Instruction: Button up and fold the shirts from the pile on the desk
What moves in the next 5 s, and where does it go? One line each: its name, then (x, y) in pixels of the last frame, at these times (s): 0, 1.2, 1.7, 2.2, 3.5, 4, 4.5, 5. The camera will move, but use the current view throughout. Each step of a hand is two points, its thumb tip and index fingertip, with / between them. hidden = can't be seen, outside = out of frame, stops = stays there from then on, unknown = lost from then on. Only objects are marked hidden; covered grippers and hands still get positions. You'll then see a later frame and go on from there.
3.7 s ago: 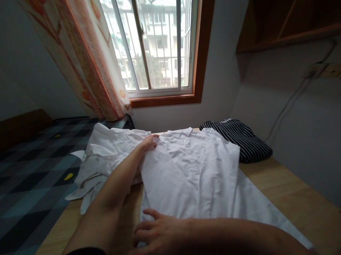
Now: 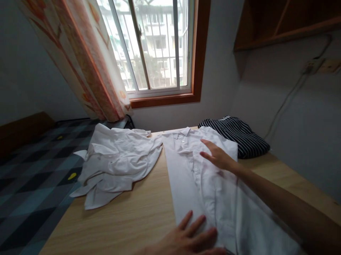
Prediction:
white button-up shirt: (205, 186) (211, 184) (199, 186) (200, 188) (192, 176) (190, 173) stops
left hand: outside/(223, 246) (225, 131)/(218, 138) (190, 143)/(190, 142) (191, 145)/(191, 138) (195, 170)/(194, 155) (182, 140)/(184, 139) (183, 136)/(185, 138) (171, 141)/(169, 135)
right hand: (200, 154)/(200, 142) (287, 221)/(280, 215) unknown

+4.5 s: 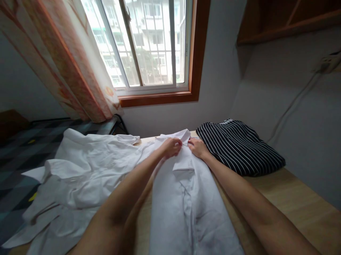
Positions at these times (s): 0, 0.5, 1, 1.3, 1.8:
left hand: (179, 145)/(182, 147) (165, 151)/(162, 142) (168, 152)/(166, 146) (168, 152)/(168, 143) (173, 145)/(171, 139)
right hand: (188, 144)/(186, 143) (169, 145)/(170, 143) (168, 141)/(169, 141) (176, 147)/(177, 138) (179, 144)/(183, 136)

